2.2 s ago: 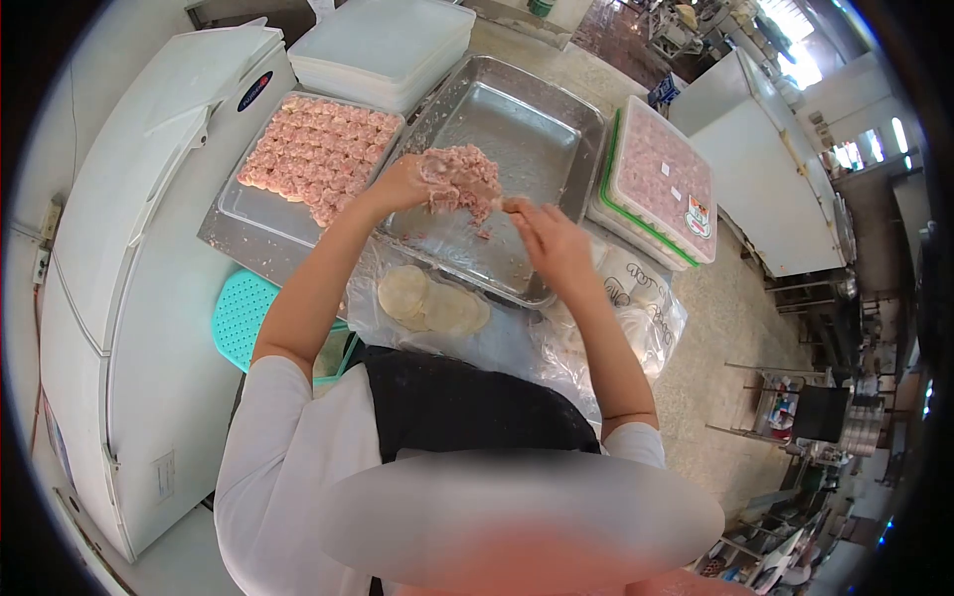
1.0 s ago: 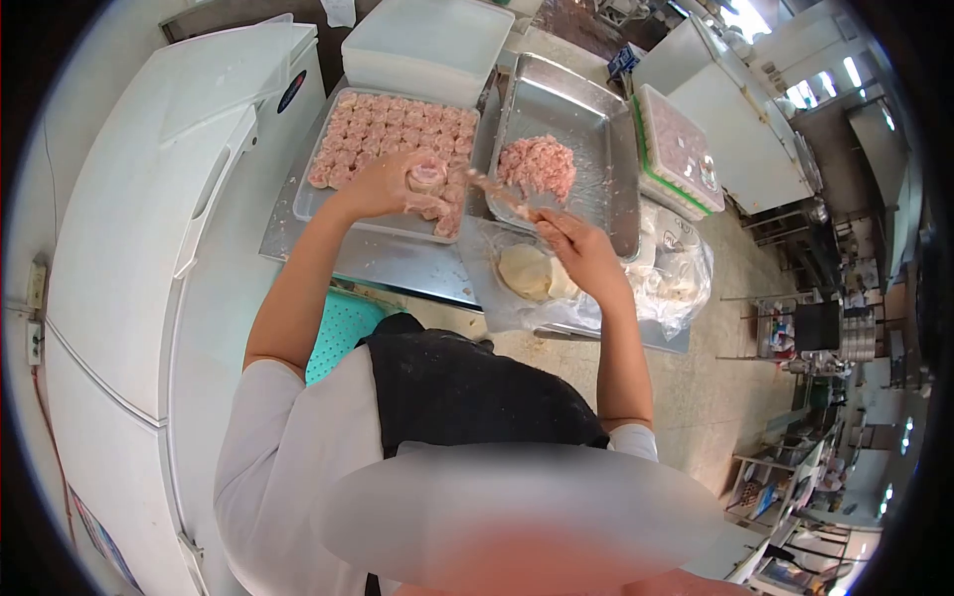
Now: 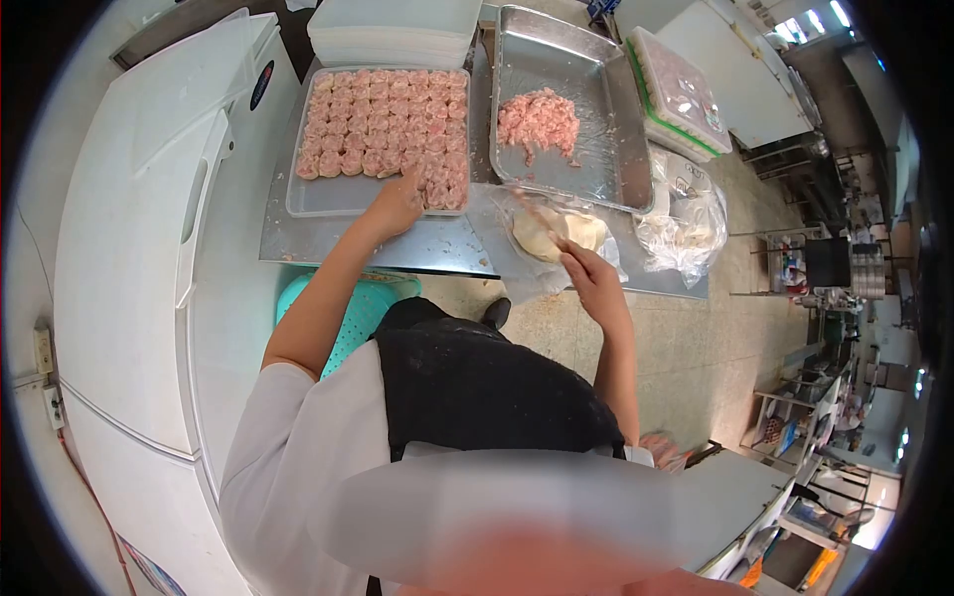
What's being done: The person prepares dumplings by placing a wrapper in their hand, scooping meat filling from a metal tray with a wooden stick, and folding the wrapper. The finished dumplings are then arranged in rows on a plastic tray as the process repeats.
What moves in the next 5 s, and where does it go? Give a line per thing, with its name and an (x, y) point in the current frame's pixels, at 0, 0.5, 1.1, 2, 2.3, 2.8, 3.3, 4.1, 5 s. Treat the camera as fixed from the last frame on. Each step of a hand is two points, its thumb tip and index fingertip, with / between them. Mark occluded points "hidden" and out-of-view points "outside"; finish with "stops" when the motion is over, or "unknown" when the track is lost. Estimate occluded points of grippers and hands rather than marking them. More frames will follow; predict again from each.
wooden spreading stick: (543, 223) (474, 207) (524, 193) (598, 185) (599, 162) (593, 185) (587, 188) (582, 141) (576, 145)
dumpling wrapper with meat filling: hidden hidden hidden (563, 225) (558, 229) (553, 207) (474, 165) (559, 117) (522, 130)
left hand: (413, 200)/(420, 161) (401, 196)/(405, 156) (409, 191)/(412, 151) (540, 224)/(549, 208) (544, 237)/(548, 221) (540, 198)/(539, 192) (465, 152)/(458, 141) (522, 97)/(547, 98) (484, 110)/(510, 109)
right hand: (565, 258)/(564, 240) (511, 227)/(508, 215) (565, 230)/(562, 215) (627, 193)/(626, 196) (621, 173)/(620, 175) (618, 186)/(620, 191) (623, 196)/(625, 199) (600, 164)/(586, 151) (603, 159)/(599, 155)

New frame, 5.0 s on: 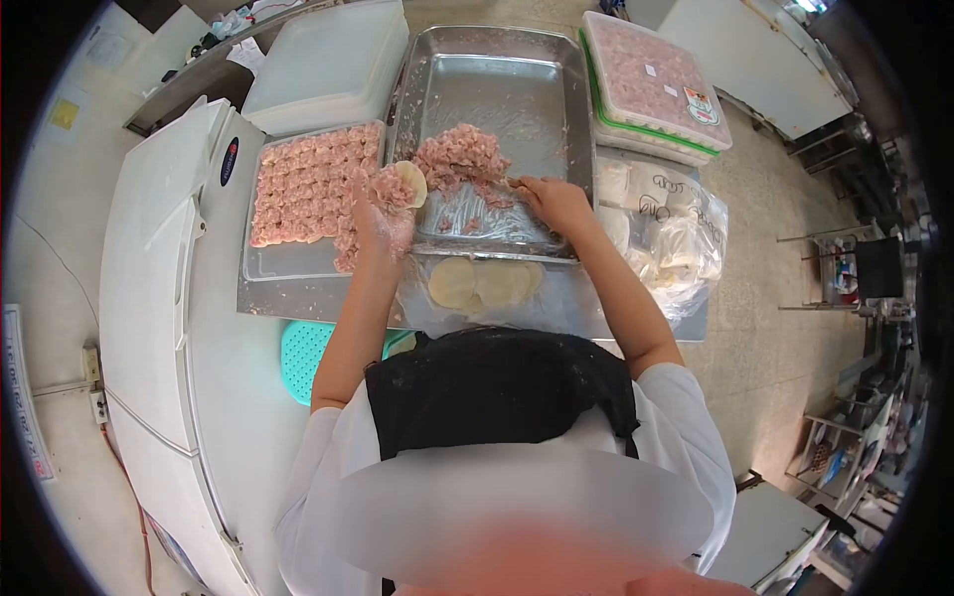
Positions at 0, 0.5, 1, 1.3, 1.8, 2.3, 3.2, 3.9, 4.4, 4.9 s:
wooden spreading stick: (489, 180) (478, 182) (507, 160) (485, 177) (520, 159) (442, 195) (445, 260) (499, 189) (480, 232) (460, 182)
dumpling wrapper with meat filling: (398, 186) (412, 170) (456, 157) (447, 173) (435, 162) (387, 186) (308, 254) hidden hidden hidden
dumpling wrapper with meat filling: hidden hidden hidden hidden hidden hidden hidden (443, 290) (462, 286) (410, 267)
left hand: (352, 178)/(387, 166) (367, 156)/(411, 142) (476, 173)/(464, 111) (463, 183)/(462, 152) (461, 178)/(445, 139) (415, 210)/(402, 185) (317, 260)/(297, 227) (342, 267)/(339, 236) (454, 294)/(453, 278) (399, 263)/(402, 253)
right hand: (523, 191)/(524, 185) (514, 209)/(509, 194) (561, 182)/(546, 184) (531, 185)/(518, 177) (559, 175)/(554, 169) (510, 211)/(499, 192) (471, 304)/(474, 292) (522, 190)/(544, 196) (510, 224)/(522, 225) (472, 185)/(487, 184)

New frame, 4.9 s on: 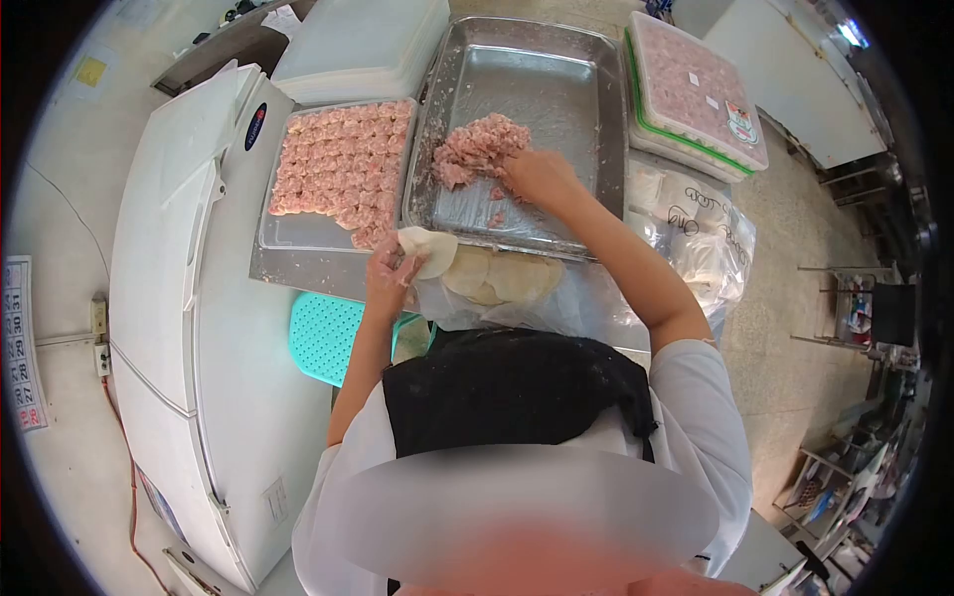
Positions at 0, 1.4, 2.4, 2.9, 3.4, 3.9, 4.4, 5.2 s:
wooden spreading stick: (489, 170) (497, 161) (529, 143) (466, 175) (360, 216) (474, 231) (502, 214) (540, 196)
dumpling wrapper with meat filling: (428, 252) (442, 137) (448, 147) (412, 167) (292, 209) (307, 228) (325, 222) hidden
left hand: (417, 246)/(422, 236) (398, 107)/(441, 105) (462, 162)/(444, 134) (443, 195)/(437, 156) (312, 225)/(309, 187) (322, 234)/(306, 199) (337, 230)/(318, 193) (462, 281)/(463, 268)
right hand: (500, 174)/(516, 175) (548, 186)/(539, 165) (572, 160)/(565, 147) (530, 206)/(523, 183) (400, 246)/(402, 228) (492, 286)/(496, 268) (524, 235)/(535, 231) (572, 201)/(576, 204)

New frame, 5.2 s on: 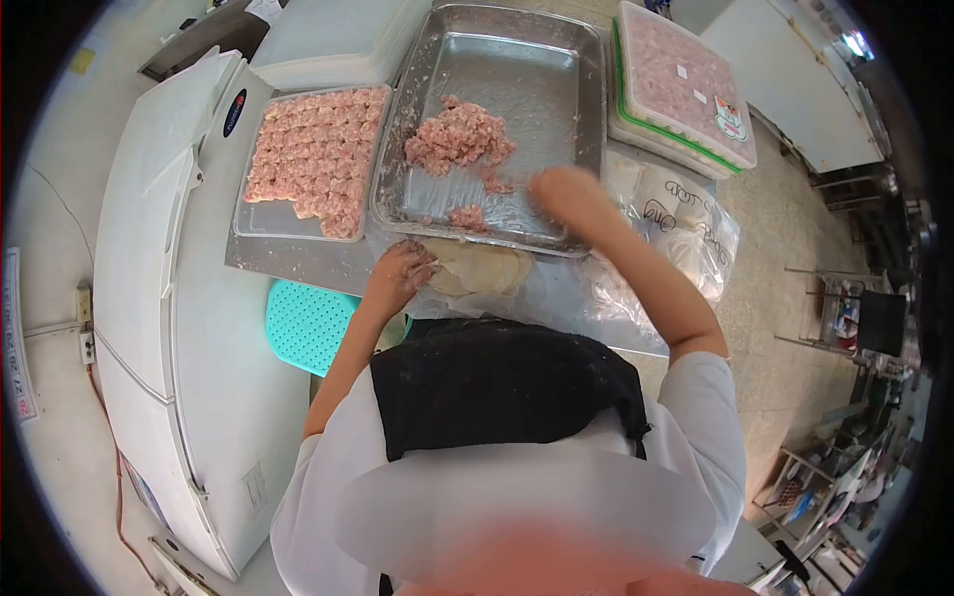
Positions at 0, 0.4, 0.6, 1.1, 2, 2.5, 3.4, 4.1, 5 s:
wooden spreading stick: (510, 186) (490, 224) (506, 227) (421, 204) (452, 152) (464, 152) (350, 196) (409, 225) (469, 158)
dumpling wrapper with meat filling: (444, 265) (400, 237) (348, 209) (333, 174) (404, 127) (422, 150) (338, 186) (262, 212) (292, 208)
left hand: (428, 271)/(429, 258) (387, 234)/(392, 223) (324, 202)/(333, 186) (311, 169)/(324, 159) (359, 103)/(401, 86) (441, 165)/(438, 128) (349, 210)/(345, 166) (265, 228)/(253, 196) (390, 268)/(398, 254)
right hand: (543, 192)/(548, 195) (524, 222)/(538, 225) (558, 222)/(571, 230) (450, 222)/(461, 229) (505, 174)/(502, 156) (518, 172)/(504, 159) (411, 223)/(410, 196) (428, 269)/(437, 252) (495, 173)/(481, 159)

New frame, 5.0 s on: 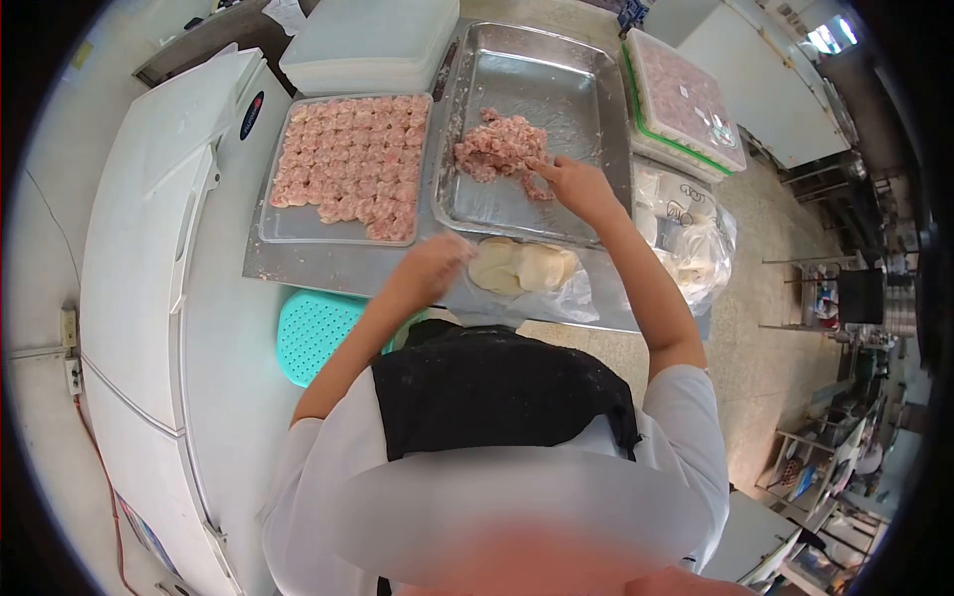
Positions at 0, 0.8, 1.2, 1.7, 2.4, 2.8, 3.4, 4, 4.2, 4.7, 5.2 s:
wooden spreading stick: (525, 164) (534, 175) (498, 135) (488, 144) (546, 152) (562, 161) (524, 155) (454, 181) (489, 197) (499, 206) (558, 162)
dumpling wrapper with meat filling: (493, 264) (472, 215) (470, 117) (455, 125) (504, 153) (505, 134) (482, 144) (321, 175) (271, 203) (309, 209) hidden
left hand: (461, 266)/(470, 252) (461, 204)/(466, 197) (403, 102)/(460, 93) (403, 100)/(454, 101) (523, 171)/(512, 143) (527, 162)/(510, 128) (510, 166)/(499, 138) (344, 202)/(343, 167) (283, 217)/(274, 186) (320, 217)/(301, 183) (438, 252)/(441, 222)
right hand: (550, 178)/(536, 165) (570, 187)/(551, 189) (536, 176)/(528, 162) (540, 184)/(535, 165) (589, 175)/(576, 161) (604, 177)/(598, 170) (579, 183)/(571, 167) (497, 213)/(497, 190) (514, 232)/(508, 222) (520, 239)/(515, 230) (582, 166)/(594, 171)

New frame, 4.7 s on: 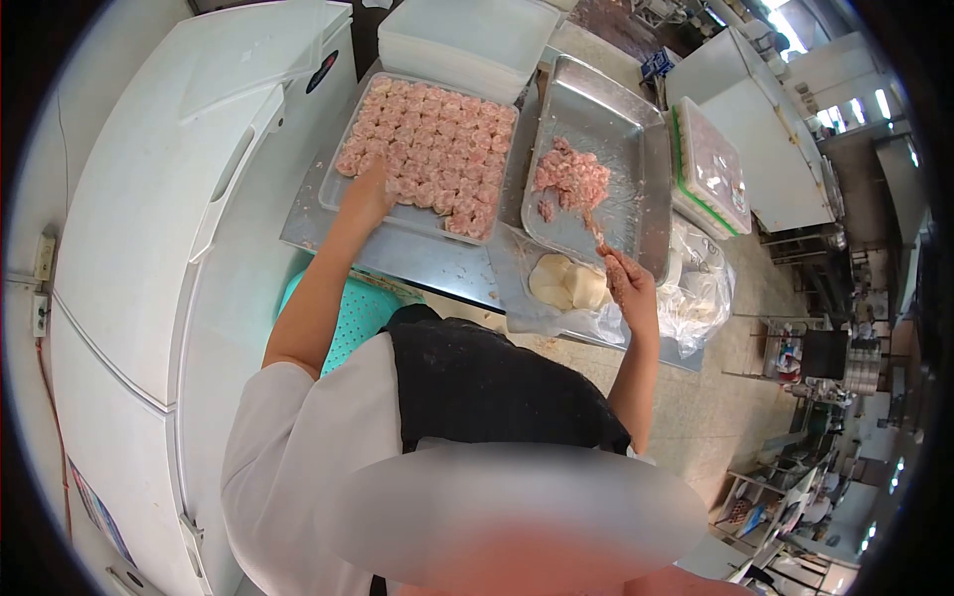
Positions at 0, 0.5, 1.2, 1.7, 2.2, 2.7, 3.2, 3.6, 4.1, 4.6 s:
wooden spreading stick: (593, 229) (628, 202) (600, 214) (598, 228) (638, 191) (603, 195) (655, 194) (638, 190) (656, 203) (647, 193)
dumpling wrapper with meat filling: hidden hidden (607, 288) (607, 283) (583, 173) (569, 167) (626, 179) (600, 177) (621, 185) (569, 189)
left hand: (393, 196)/(381, 156) (535, 258)/(540, 232) (600, 298)/(604, 288) (609, 287)/(606, 285) (561, 144)/(580, 152) (541, 131)/(566, 148) (644, 181)/(621, 148) (612, 200)/(603, 181) (636, 209)/(631, 175) (588, 217)/(586, 175)
right hand: (608, 261)/(600, 253) (648, 210)/(652, 216) (614, 220)/(613, 225) (622, 235)/(613, 247) (654, 208)/(630, 218) (636, 229)/(630, 218) (689, 220)/(675, 215) (666, 214)/(656, 202) (680, 219)/(669, 209) (681, 226)/(673, 212)

